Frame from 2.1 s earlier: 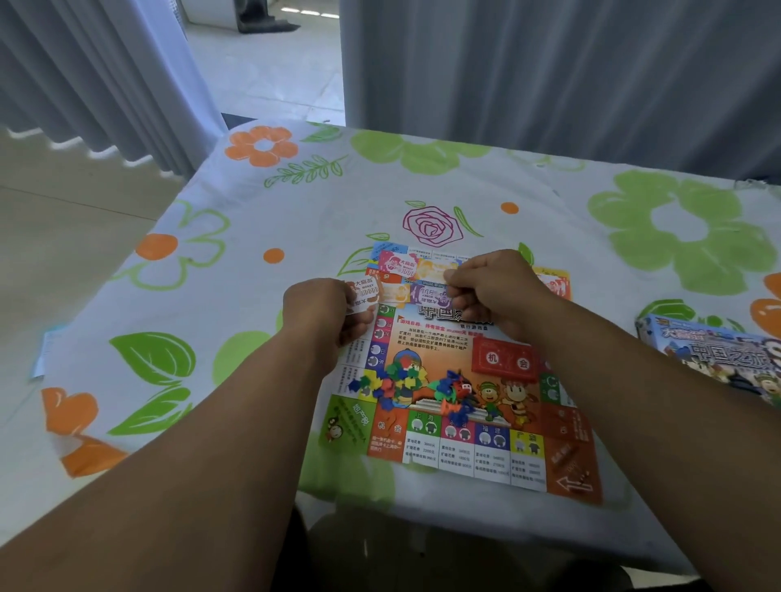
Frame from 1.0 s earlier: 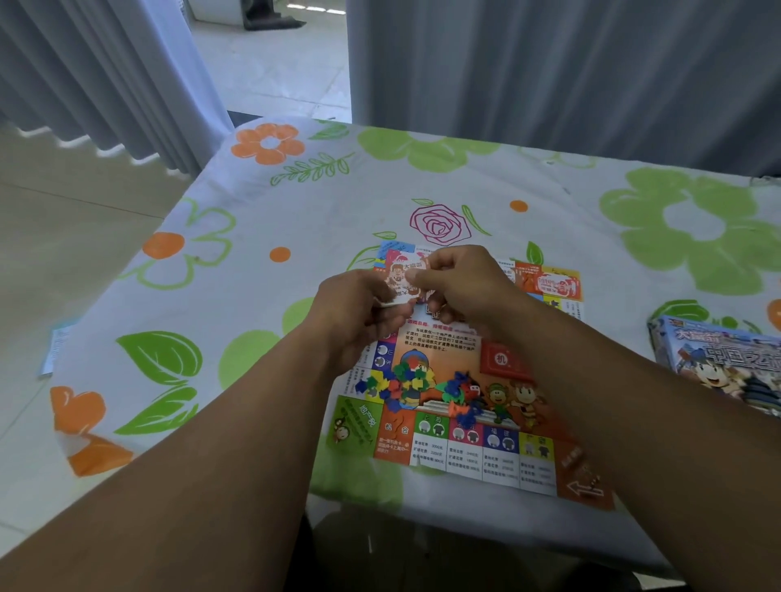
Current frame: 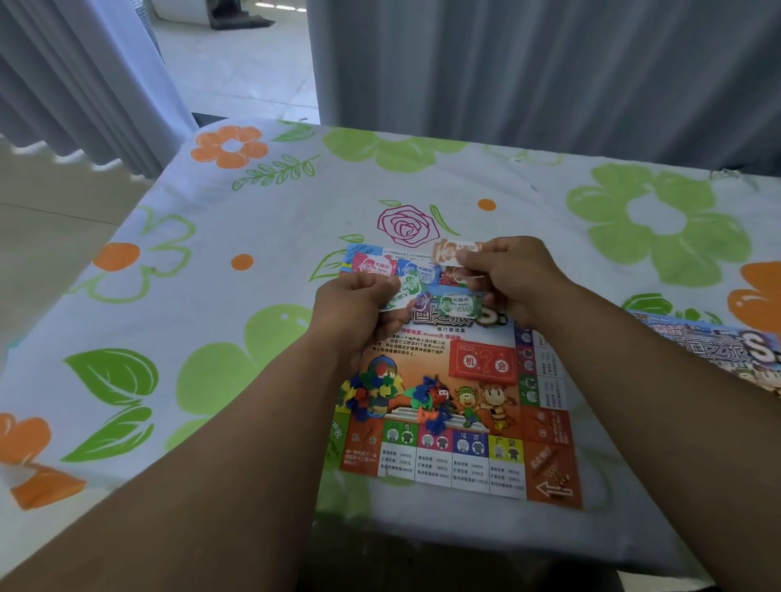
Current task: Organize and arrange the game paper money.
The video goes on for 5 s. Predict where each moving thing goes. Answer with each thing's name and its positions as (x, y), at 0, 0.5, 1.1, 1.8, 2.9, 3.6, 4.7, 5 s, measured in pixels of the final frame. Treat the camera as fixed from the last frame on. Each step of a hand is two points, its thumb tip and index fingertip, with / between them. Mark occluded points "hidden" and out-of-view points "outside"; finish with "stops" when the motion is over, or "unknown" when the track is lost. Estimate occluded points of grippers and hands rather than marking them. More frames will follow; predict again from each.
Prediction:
stack of game paper money: (400, 290) (409, 294) (409, 291) (406, 297) (389, 302) (397, 293) (420, 294) (418, 294)
brown game banknote: (455, 253) (467, 268) (467, 270) (467, 272) hidden hidden hidden hidden
green game banknote: (403, 289) (410, 293) (414, 286) (455, 299) stops
blue game banknote: hidden hidden hidden (410, 298) (414, 268) hidden hidden (418, 268)
brown game banknote: hidden hidden hidden hidden (390, 301) (401, 281) (422, 266) (435, 259)
left hand: (397, 282)/(391, 288) (405, 284)/(401, 288) (410, 275)/(405, 285) (399, 298)/(395, 294) (380, 309)/(386, 292) (390, 289)/(395, 284) (415, 286)/(413, 288) (415, 285)/(414, 286)
right hand: (457, 258)/(469, 257) (469, 264)/(489, 269) (426, 277)/(433, 284) (468, 301)/(477, 308) (432, 262)/(439, 274) (414, 277)/(421, 278) (435, 270)/(438, 276) (447, 263)/(452, 270)

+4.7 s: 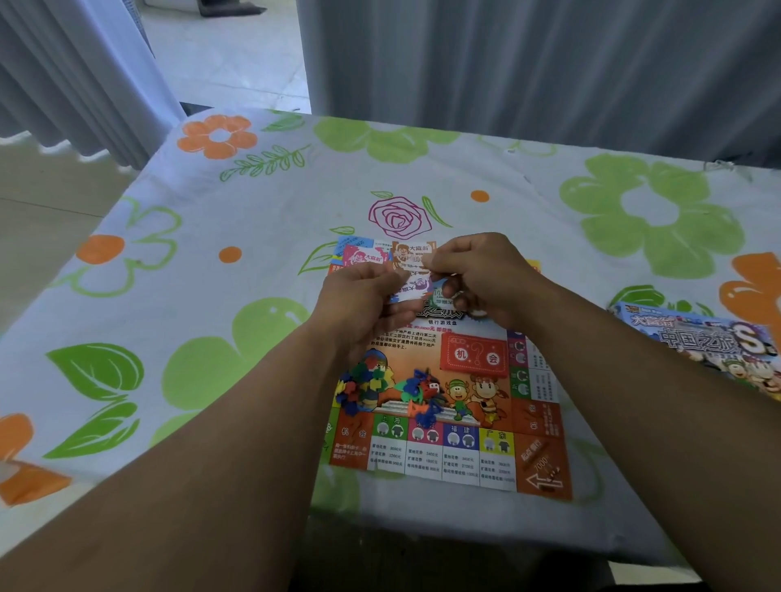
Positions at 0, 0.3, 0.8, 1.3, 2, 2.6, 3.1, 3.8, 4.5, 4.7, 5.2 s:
stack of game paper money: (410, 287) (408, 287) (408, 291) (414, 285) (415, 284) (372, 270) (354, 272) (380, 288) (386, 279) (381, 282) (370, 285)
brown game banknote: (412, 258) (427, 251) (454, 256) hidden hidden hidden (443, 260) hidden hidden hidden hidden
purple game banknote: (411, 287) (410, 285) (410, 290) (417, 282) (444, 257) (431, 263) (397, 292) (404, 296) stops
blue game banknote: hidden hidden hidden hidden (416, 281) (373, 268) (356, 269) (419, 248) (406, 262) stops
left hand: (406, 278)/(403, 281) (405, 278)/(405, 279) (403, 286)/(404, 283) (404, 291)/(404, 279) (409, 286)/(401, 274) (363, 278)/(357, 267) (344, 278)/(340, 272) (368, 285)/(372, 282) (374, 285)/(371, 276) (373, 287)/(370, 279) (358, 289)/(356, 281)
right hand: (426, 262)/(429, 269) (438, 255)/(444, 262) (464, 258)/(471, 266) (437, 256)/(445, 262) (450, 255)/(457, 260) (436, 268)/(444, 272) (404, 292)/(435, 298) (429, 241)/(437, 256) (408, 241)/(422, 269) (426, 263)/(429, 277) (399, 282)/(420, 257)

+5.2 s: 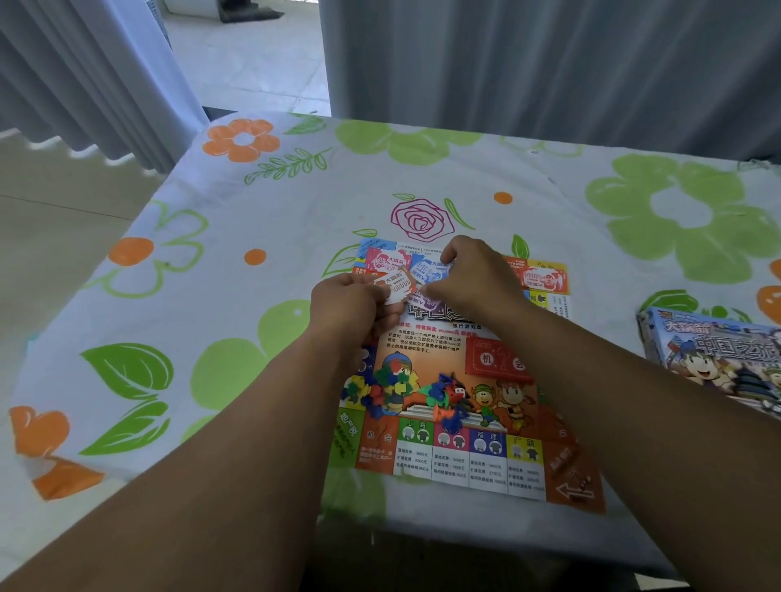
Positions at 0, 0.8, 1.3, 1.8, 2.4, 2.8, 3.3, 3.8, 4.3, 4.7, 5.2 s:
stack of game paper money: (394, 288) (406, 285) (433, 284) (434, 287) (433, 284) (411, 287) (423, 283) (462, 286) (491, 285) (495, 284) (484, 282)
brown game banknote: (395, 287) (407, 282) (438, 265) (480, 264) hidden hidden hidden (481, 262) (481, 262) (481, 262) hidden
blue game banknote: hidden hidden (431, 285) (432, 284) (426, 267) (433, 260) stops
red game banknote: hidden hidden hidden hidden (438, 287) (413, 286) (425, 281) (505, 264) (544, 274) stops
brown game banknote: hidden hidden hidden hidden hidden hidden hidden (465, 285) (495, 282) (499, 282) (491, 274)
left hand: (383, 292)/(380, 284) (399, 287)/(394, 283) (416, 286)/(417, 280) (418, 293)/(420, 280) (416, 282)/(417, 279) (394, 286)/(397, 283) (406, 279)/(406, 279) (448, 288)/(451, 280) (478, 287)/(477, 280) (485, 284)/(480, 282) (465, 295)/(474, 277)
right hand: (422, 285)/(444, 260) (413, 258)/(426, 271) (447, 260)/(451, 266) (475, 258)/(503, 259) (441, 263)/(453, 275) (449, 257)/(456, 271) (424, 255)/(441, 277) (516, 258)/(522, 272) (553, 264)/(561, 277) (530, 255)/(536, 268) (499, 266)/(504, 274)

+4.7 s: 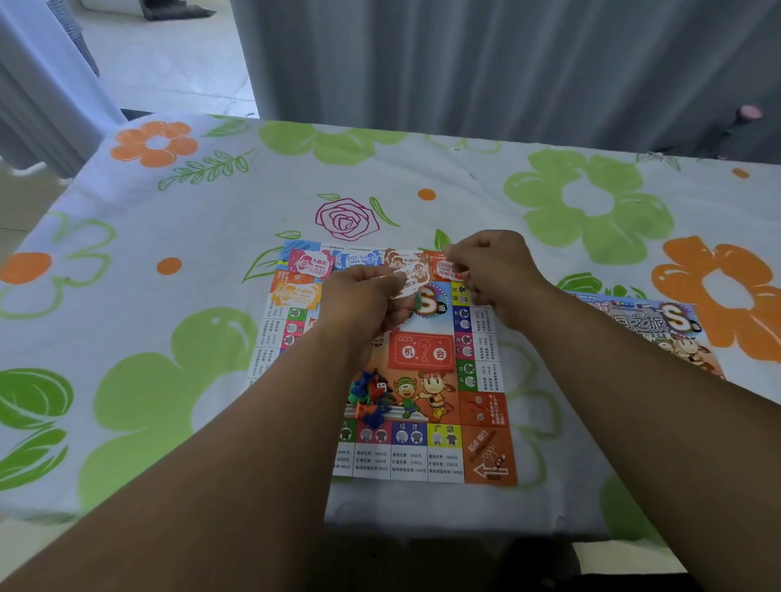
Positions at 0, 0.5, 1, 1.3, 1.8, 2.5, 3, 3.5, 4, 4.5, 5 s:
stack of game paper money: (411, 278) (400, 277) (397, 281) (383, 288) (375, 288) (348, 285) (298, 297) (290, 293) (323, 279) (354, 283) (364, 282)
brown game banknote: (412, 276) (405, 269) (408, 256) (411, 250) (401, 259) (414, 258) (423, 258) (423, 258) hidden hidden hidden
pink game banknote: hidden hidden (397, 281) (384, 286) (376, 285) (357, 276) (316, 259) (305, 262) stops
brown game banknote: hidden hidden hidden hidden hidden hidden (298, 295) (290, 290) (323, 272) (354, 257) (403, 255)
left hand: (400, 279)/(397, 277) (383, 291)/(390, 272) (380, 288)/(387, 274) (362, 299)/(371, 283) (354, 298)/(362, 284) (334, 285)/(341, 277) (284, 299)/(291, 289) (280, 300)/(283, 286) (309, 293)/(313, 273) (345, 276)/(346, 276) (354, 285)/(358, 275)
right hand: (445, 248)/(452, 261) (414, 260)/(421, 269) (418, 250)/(426, 263) (418, 244)/(429, 258) (400, 245)/(423, 264) (365, 262)/(377, 269) (332, 254)/(336, 265) (324, 253)/(326, 262) (337, 262)/(346, 268) (368, 255)/(374, 263) (416, 250)/(420, 261)

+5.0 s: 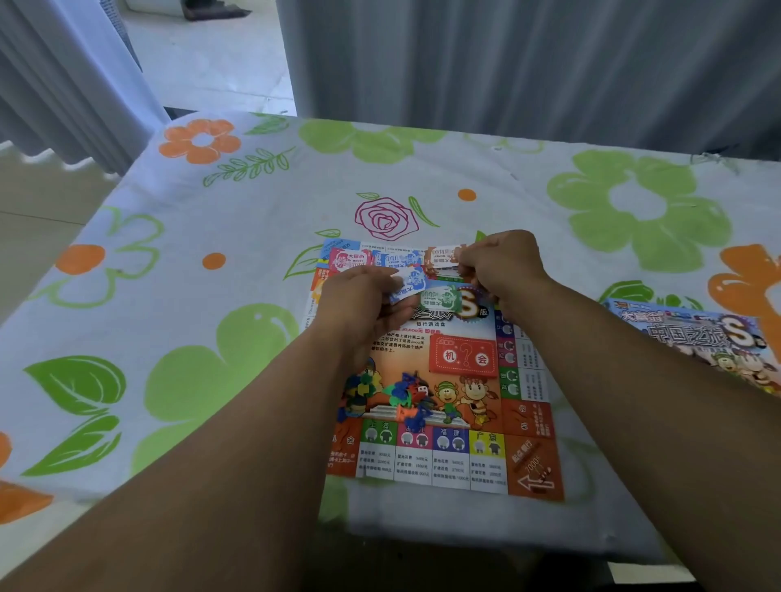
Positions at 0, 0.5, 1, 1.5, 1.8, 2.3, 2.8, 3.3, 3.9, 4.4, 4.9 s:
stack of game paper money: (406, 283) (397, 276) (372, 281) (365, 289) (367, 278) (327, 287) (320, 285) (344, 275) (377, 266) (381, 263) (385, 262)
blue game banknote: (409, 281) (413, 277) (407, 266) (399, 263) hidden hidden hidden hidden hidden hidden hidden
pink game banknote: hidden hidden (375, 281) (371, 290) (376, 279) (369, 252) (349, 258) (351, 250) stops
brown game banknote: hidden hidden hidden hidden hidden (329, 286) (320, 283) (355, 276) (395, 277) (404, 278) (409, 276)
left hand: (397, 286)/(400, 276) (402, 284)/(390, 267) (363, 287)/(366, 274) (354, 298)/(351, 278) (363, 286)/(352, 272) (322, 291)/(321, 279) (318, 287)/(315, 279) (342, 282)/(342, 269) (375, 275)/(369, 261) (387, 278)/(376, 254) (381, 276)/(379, 257)
right hand: (457, 252)/(462, 263) (411, 259)/(426, 277) (421, 264)/(424, 268) (415, 249)/(425, 253) (383, 257)/(399, 274) (381, 247)/(388, 264) (368, 252)/(374, 253) (361, 274)/(373, 277) (401, 271)/(407, 270) (410, 272)/(414, 271) (418, 268)/(426, 272)

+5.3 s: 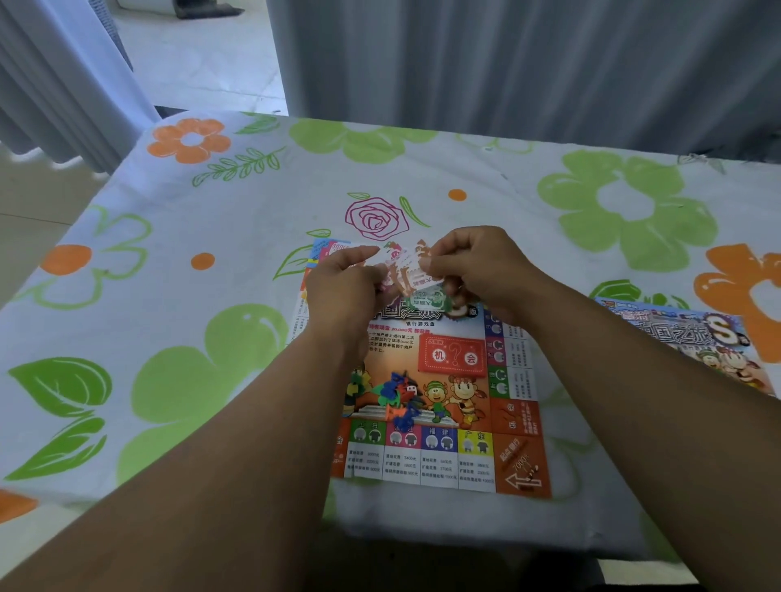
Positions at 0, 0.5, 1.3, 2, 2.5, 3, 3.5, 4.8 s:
stack of game paper money: (388, 264) (393, 270) (386, 266) (319, 288) (321, 273) (356, 268) (372, 278) (328, 269)
brown game banknote: (419, 269) (454, 257) stops
pink game banknote: (390, 270) (397, 272) (397, 270) (347, 251) (338, 252) (338, 252) (338, 252) hidden
brown game banknote: hidden hidden hidden (324, 292) (333, 285) (378, 281) (434, 260) hidden
left hand: (383, 278)/(379, 257) (386, 285)/(384, 262) (387, 280)/(381, 261) (315, 294)/(312, 282) (322, 285)/(323, 270) (356, 283)/(351, 266) (366, 286)/(363, 266) (324, 274)/(317, 270)
right hand: (422, 266)/(431, 266) (457, 251)/(469, 259) (403, 265)/(416, 273) (361, 247)/(368, 258) (334, 269)/(356, 275) (392, 276)/(398, 274) (438, 251)/(457, 251) (347, 240)/(362, 264)

